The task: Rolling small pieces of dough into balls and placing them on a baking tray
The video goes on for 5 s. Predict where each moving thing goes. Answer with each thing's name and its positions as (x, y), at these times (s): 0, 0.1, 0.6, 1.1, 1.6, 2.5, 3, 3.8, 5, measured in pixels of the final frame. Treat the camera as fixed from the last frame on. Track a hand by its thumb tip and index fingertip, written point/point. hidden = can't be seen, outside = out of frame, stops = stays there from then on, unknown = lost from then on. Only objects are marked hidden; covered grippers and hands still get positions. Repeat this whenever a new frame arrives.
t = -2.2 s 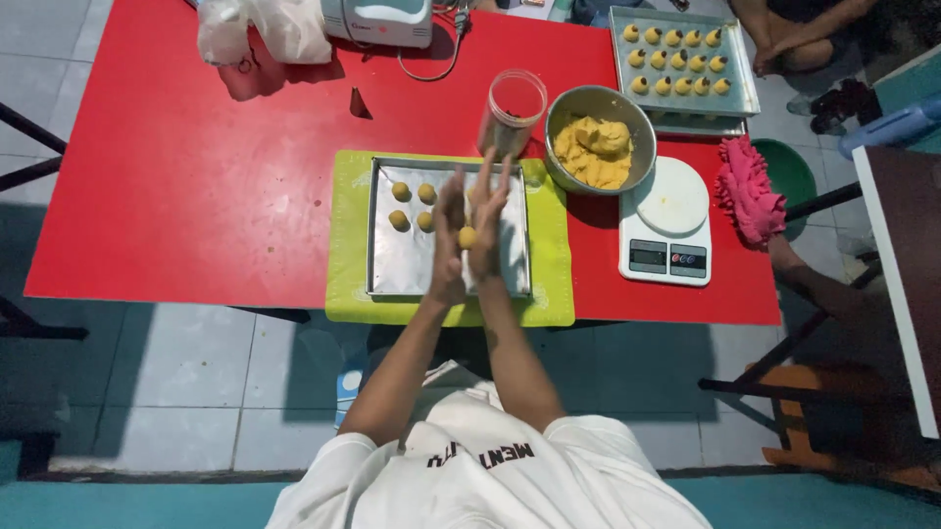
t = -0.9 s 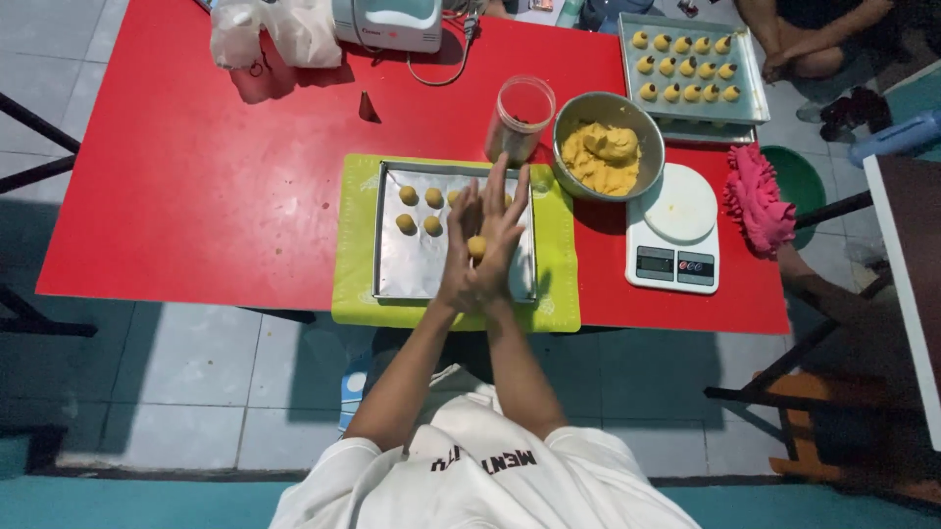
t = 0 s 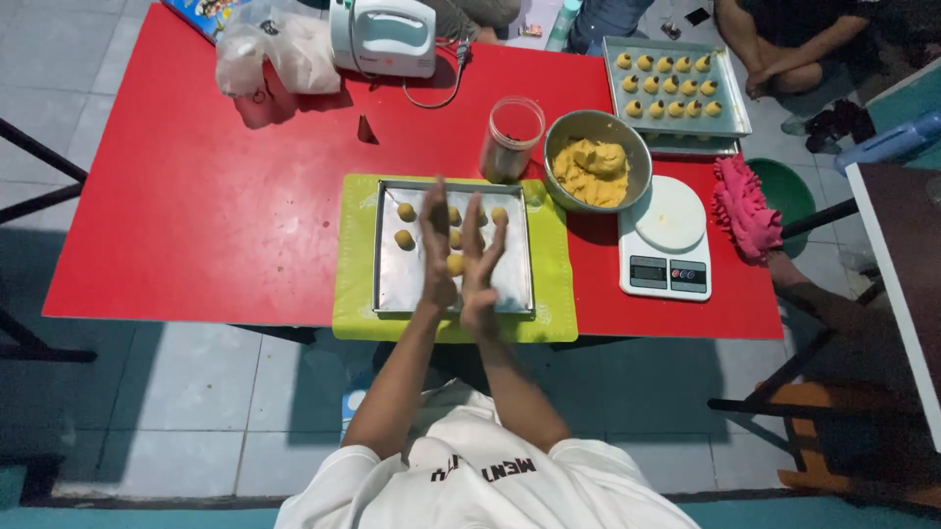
left hand: (436, 280)/(433, 190) (450, 291)/(452, 199) (432, 293)/(424, 184) (444, 289)/(437, 201) (458, 291)/(455, 197) (455, 277)/(453, 200) (435, 261)/(436, 183) (450, 268)/(449, 189) (417, 271)/(418, 183)
right hand: (539, 262)/(503, 207) (549, 253)/(515, 191) (510, 248)/(482, 191) (516, 250)/(508, 167) (496, 260)/(487, 182) (510, 247)/(506, 171) (472, 279)/(476, 193) (497, 273)/(499, 181) (485, 284)/(489, 200)

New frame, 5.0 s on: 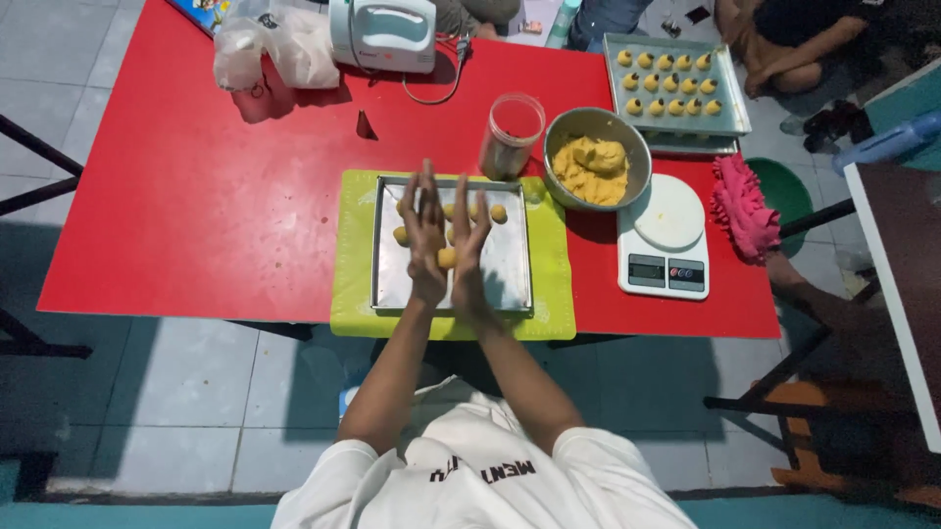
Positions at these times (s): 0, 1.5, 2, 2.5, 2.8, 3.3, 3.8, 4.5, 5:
yellow dough ball: (445, 257) (461, 246) (447, 251) (467, 247) (460, 244) (448, 251) (465, 249) (469, 243) (447, 250)
left hand: (416, 265)/(418, 178) (451, 237)/(441, 180) (456, 257)/(455, 188) (444, 260)/(446, 184) (441, 243)/(437, 176) (451, 262)/(454, 185) (431, 256)/(441, 183) (447, 235)/(449, 181) (421, 239)/(427, 171)
right hand: (485, 279)/(489, 195) (498, 220)/(505, 153) (483, 230)/(481, 175) (489, 238)/(482, 176) (511, 204)/(507, 145) (485, 231)/(486, 174) (512, 207)/(504, 157) (508, 227)/(505, 161) (507, 214)/(493, 161)

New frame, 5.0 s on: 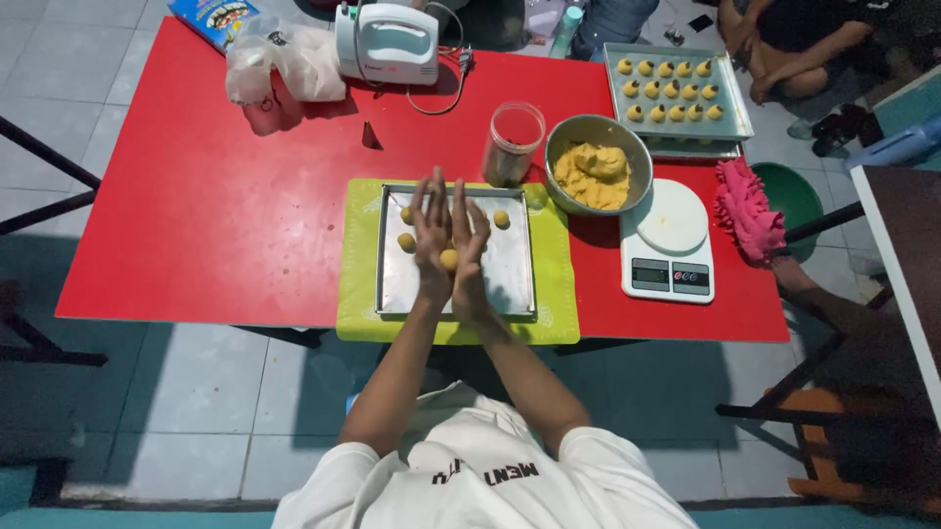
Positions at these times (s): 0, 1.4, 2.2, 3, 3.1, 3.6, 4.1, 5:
yellow dough ball: (448, 259) (465, 252) (447, 262) (470, 257) (457, 258) (461, 258) (451, 259) (462, 248)
left hand: (422, 248)/(429, 183) (417, 268)/(428, 184) (412, 251)/(422, 177) (454, 248)/(451, 191) (436, 243)/(439, 185) (440, 235)/(446, 188) (447, 267)/(456, 193) (429, 257)/(443, 186)
right hand: (506, 223)/(493, 172) (495, 234)/(491, 158) (496, 244)/(497, 172) (491, 261)/(480, 195) (488, 263)/(478, 197) (487, 246)/(484, 179) (478, 259)/(477, 190) (501, 228)/(499, 163)

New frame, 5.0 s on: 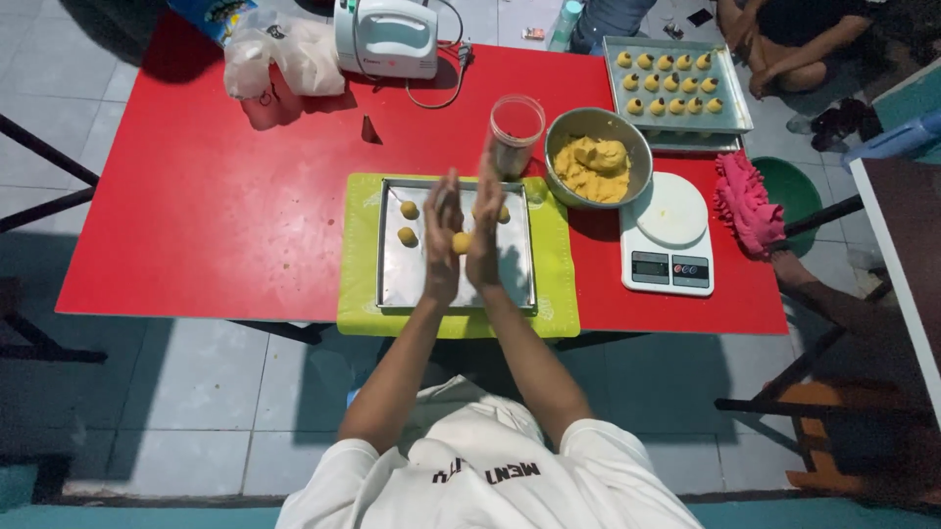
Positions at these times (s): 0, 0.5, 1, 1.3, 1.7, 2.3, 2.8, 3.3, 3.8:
left hand: (429, 252)/(443, 181) (430, 249)/(449, 187) (431, 247)/(448, 187) (435, 238)/(451, 181) (440, 231)/(456, 176) (444, 232)/(457, 180) (418, 242)/(432, 171) (431, 249)/(451, 181) (427, 250)/(439, 175)
right hand: (501, 223)/(498, 158) (480, 242)/(481, 179) (490, 227)/(474, 175) (497, 233)/(481, 165) (498, 238)/(481, 176) (496, 241)/(476, 175) (525, 198)/(495, 157) (518, 177)/(483, 152) (492, 196)/(458, 182)

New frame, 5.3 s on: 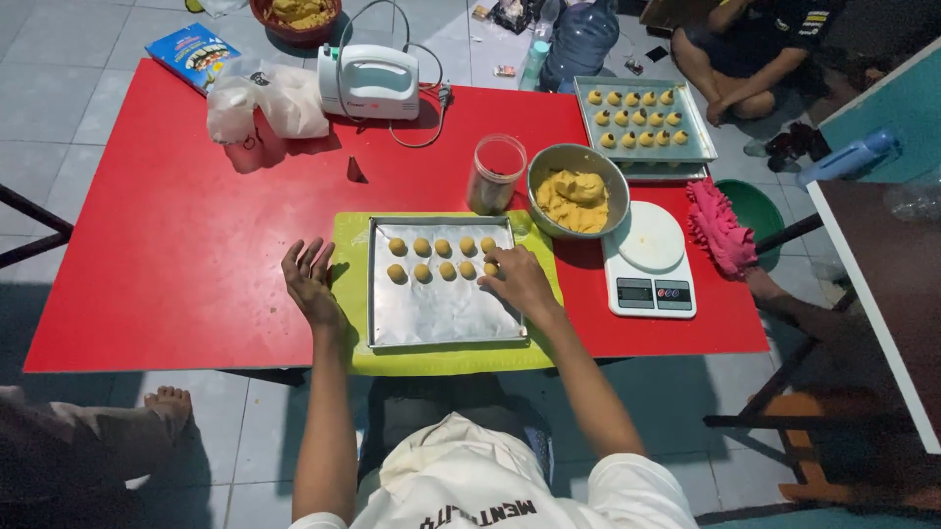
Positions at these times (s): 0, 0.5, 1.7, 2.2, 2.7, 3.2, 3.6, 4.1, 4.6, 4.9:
left hand: (284, 267)/(301, 242) (291, 263)/(311, 240) (311, 255)/(326, 245) (310, 256)/(325, 246) (315, 256)/(327, 245) stops
right hand: (483, 283)/(488, 263) (485, 279)/(487, 263) (564, 194)/(556, 170) (572, 187)/(575, 169) (587, 203)/(583, 189) (584, 197)/(591, 188) stops

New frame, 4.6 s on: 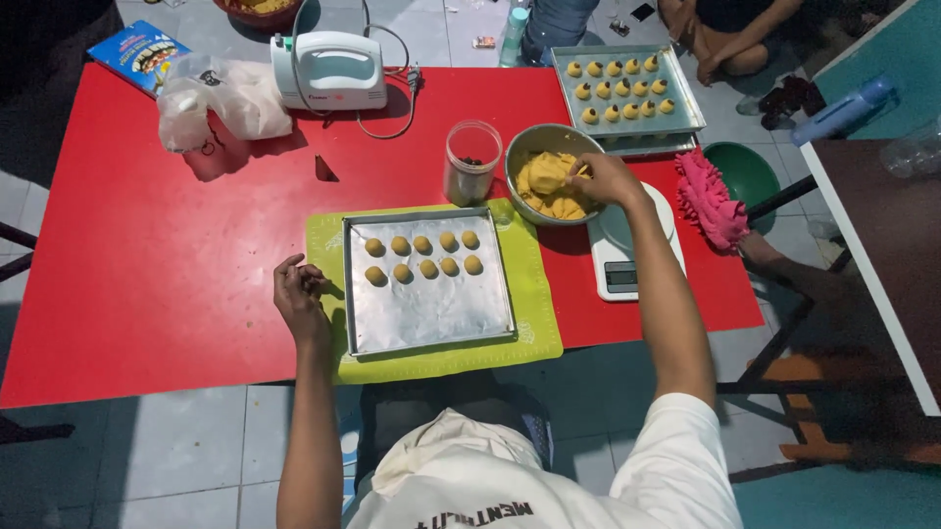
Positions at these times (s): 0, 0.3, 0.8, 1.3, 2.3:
small rough piece of dough: hidden (581, 177) (606, 177) (638, 218) (638, 218)
right hand: (566, 181)/(572, 174) (571, 185)/(571, 177) (618, 181)/(611, 158) (637, 200)/(633, 185) (572, 187)/(572, 177)

